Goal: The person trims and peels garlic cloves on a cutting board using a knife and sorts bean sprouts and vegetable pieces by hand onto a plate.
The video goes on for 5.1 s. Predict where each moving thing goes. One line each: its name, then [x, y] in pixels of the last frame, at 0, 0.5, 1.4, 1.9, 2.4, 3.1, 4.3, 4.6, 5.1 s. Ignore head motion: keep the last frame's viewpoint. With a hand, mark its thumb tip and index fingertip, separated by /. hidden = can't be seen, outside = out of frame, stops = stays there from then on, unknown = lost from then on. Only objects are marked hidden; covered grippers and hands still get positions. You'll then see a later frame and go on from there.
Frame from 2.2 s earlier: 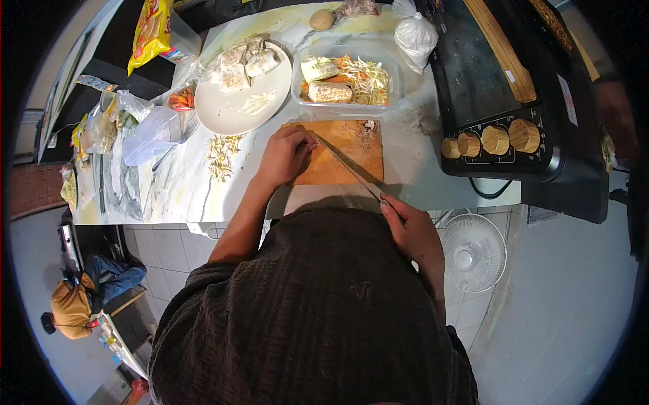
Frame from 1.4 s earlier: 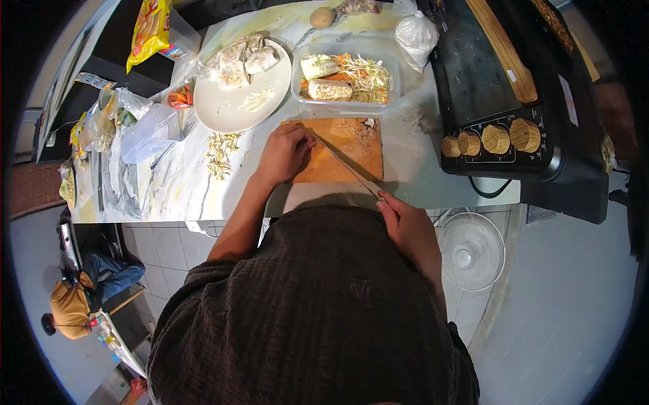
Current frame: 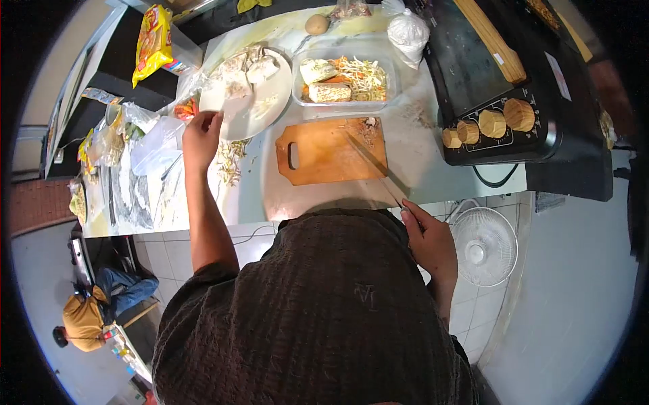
long kitchen knife: [382, 180] [364, 181] [369, 170] [364, 175] [363, 172] [386, 177] [366, 166] [366, 165] [376, 167]
bean sprout: hidden hidden [314, 139] [328, 142] [327, 143] [342, 70] hidden hidden hidden
bean sprout: hidden hidden hidden hidden hidden hidden [236, 144] [255, 131] [324, 139]
left hand: [222, 115]/[220, 116] [237, 153]/[235, 152] [308, 143]/[307, 138] [328, 145]/[323, 142] [327, 145]/[323, 143] [342, 72]/[337, 65] [236, 149]/[236, 150] [254, 141]/[257, 130] [321, 139]/[321, 141]
right hand: [406, 212]/[405, 205] [392, 211]/[392, 202] [394, 203]/[396, 191] [390, 208]/[392, 197] [387, 202]/[390, 194] [409, 212]/[412, 205] [395, 195]/[395, 184] [395, 193]/[395, 182] [403, 195]/[403, 185]

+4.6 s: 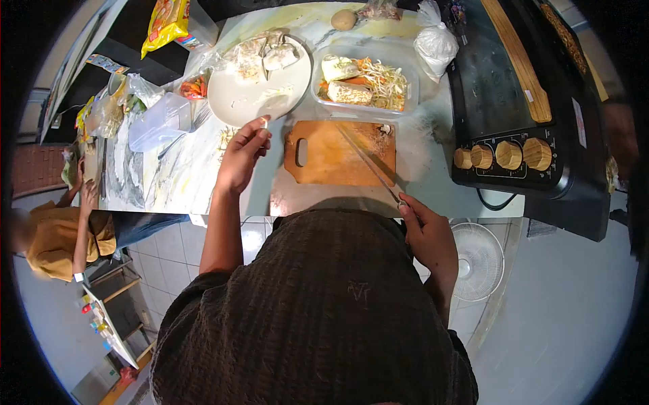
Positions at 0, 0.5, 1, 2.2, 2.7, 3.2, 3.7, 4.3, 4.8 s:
long kitchen knife: [377, 174] [387, 177] [377, 181] [396, 184] [396, 185] [382, 178] stops
bean sprout: [266, 123] [337, 141] [339, 146] [345, 109] hidden hidden hidden hidden hidden
left hand: [264, 133]/[268, 121] [334, 140]/[333, 142] [339, 147]/[338, 143] [344, 115]/[341, 111] [324, 75]/[320, 67] [227, 136]/[222, 133] [232, 141]/[227, 139] [230, 145]/[225, 136] [242, 139]/[240, 123]
right hand: [404, 207]/[404, 195] [410, 210]/[410, 199] [401, 216]/[400, 211] [415, 221]/[417, 211] [414, 223]/[416, 212] [405, 210]/[405, 199] stops

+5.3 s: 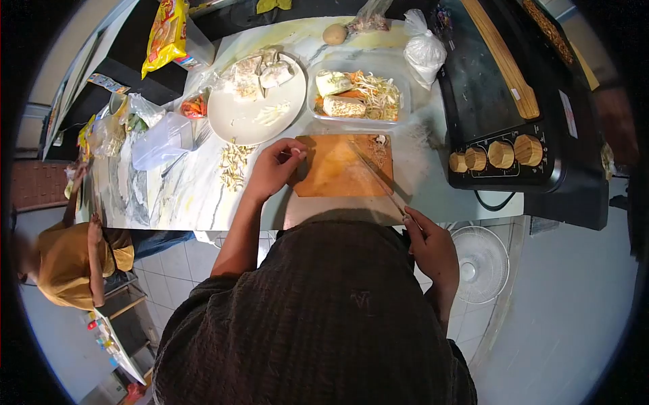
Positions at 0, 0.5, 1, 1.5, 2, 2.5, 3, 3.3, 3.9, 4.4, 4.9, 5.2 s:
bean sprout: [301, 152] [331, 150] [340, 155] [340, 156] [339, 156] [338, 156] [344, 128] [351, 78] hidden hidden hidden hidden
bean sprout: hidden hidden hidden hidden hidden hidden hidden hidden hidden hidden [229, 166] [267, 149]
left hand: [301, 154]/[303, 149] [330, 149]/[330, 145] [339, 158]/[332, 155] [338, 157]/[334, 155] [337, 156]/[333, 155] [337, 157]/[333, 155] [340, 135]/[337, 132] [350, 79]/[346, 69] [230, 165]/[225, 158] [235, 189]/[230, 182] [229, 172]/[227, 170] [264, 148]/[268, 145]
right hand: [408, 221]/[409, 210] [410, 225]/[412, 214] [410, 224]/[409, 217] [406, 223]/[407, 212] [400, 222]/[398, 215] [398, 222]/[396, 216] [410, 228]/[410, 217] [412, 228]/[410, 220] [410, 219]/[408, 207] [403, 218]/[402, 209] stops

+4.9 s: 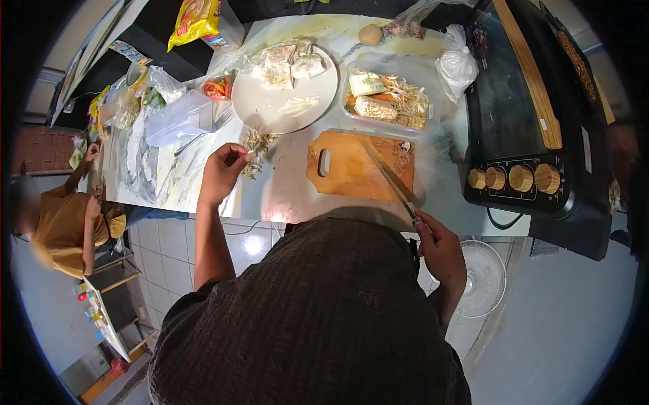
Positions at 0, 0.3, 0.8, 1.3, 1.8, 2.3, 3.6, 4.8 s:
long kitchen knife: [396, 188] [400, 191] [408, 195] [397, 197] [398, 196] stops
bean sprout: [249, 153] [294, 140] [366, 156] [368, 158] [368, 158] [367, 157] hidden hidden
left hand: [249, 159]/[247, 156] [292, 140]/[295, 136] [368, 163]/[365, 154] [367, 164]/[364, 156] [367, 162]/[364, 155] [367, 161]/[361, 156] [266, 120]/[258, 117] [313, 139]/[318, 125]
right hand: [418, 223]/[416, 212] [419, 226]/[418, 215] [425, 233]/[423, 221] [415, 232]/[414, 222] [416, 230]/[414, 221] [415, 229]/[414, 221] [422, 233]/[419, 226] [420, 228]/[419, 218]

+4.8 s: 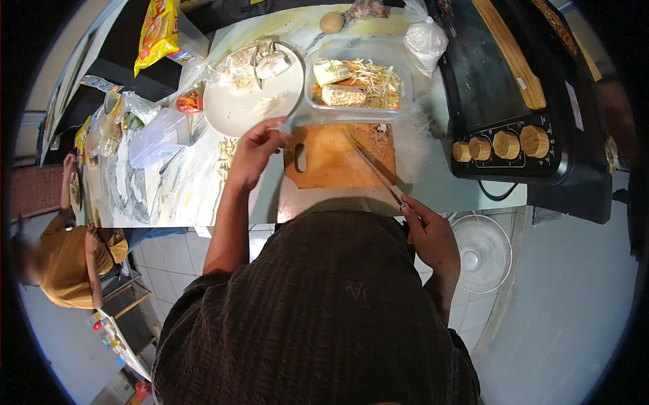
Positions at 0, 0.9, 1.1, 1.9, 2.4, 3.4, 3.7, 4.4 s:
long kitchen knife: [381, 178] [388, 180] [388, 180] [389, 178] [375, 181] [376, 186] [381, 194] [385, 189]
bean sprout: [281, 128] [332, 141] [332, 145] [338, 143] [337, 145] [337, 147] [338, 151] [336, 155]
left hand: [283, 137]/[286, 121] [333, 147]/[334, 133] [333, 149]/[334, 134] [331, 145]/[329, 149] [334, 147]/[326, 152] [336, 148]/[328, 155] [336, 151]/[329, 155] [332, 155]/[323, 163]
right hand: [406, 211]/[404, 200] [412, 215]/[411, 205] [411, 217]/[410, 205] [410, 215]/[409, 204] [398, 216]/[398, 206] [397, 219]/[396, 209] [402, 229]/[403, 221] [406, 222]/[405, 211]

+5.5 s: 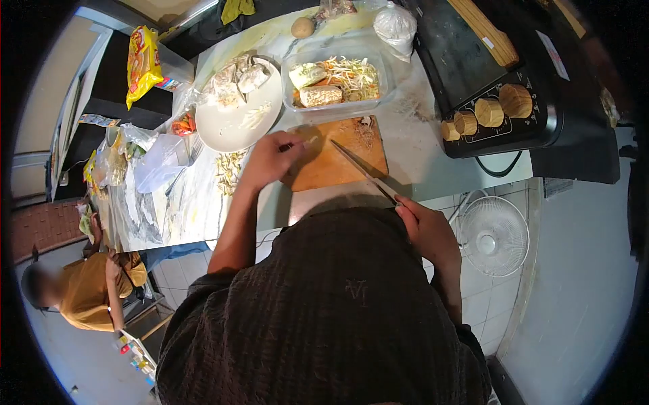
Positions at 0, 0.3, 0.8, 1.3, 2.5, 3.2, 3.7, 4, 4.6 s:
long kitchen knife: [372, 180] [378, 178] [391, 164] [395, 176] [382, 160] [381, 170] [367, 173] [363, 176] [361, 175]
bean sprout: [307, 143] [335, 71] hidden hidden hidden hidden hidden hidden hidden
bean sprout: hidden hidden hidden hidden [291, 147] [328, 145] stops
left hand: [302, 146]/[301, 148] [336, 77]/[327, 79] [236, 128]/[231, 135] [243, 160]/[242, 155] [293, 148]/[296, 143] [329, 150]/[325, 140] stops
right hand: [399, 209]/[399, 202] [405, 209]/[403, 203] [408, 203]/[410, 204] [416, 210]/[426, 210] [395, 200]/[399, 204] [392, 204]/[398, 210] [380, 208]/[387, 210] [380, 208]/[385, 199] [380, 208]/[385, 198]

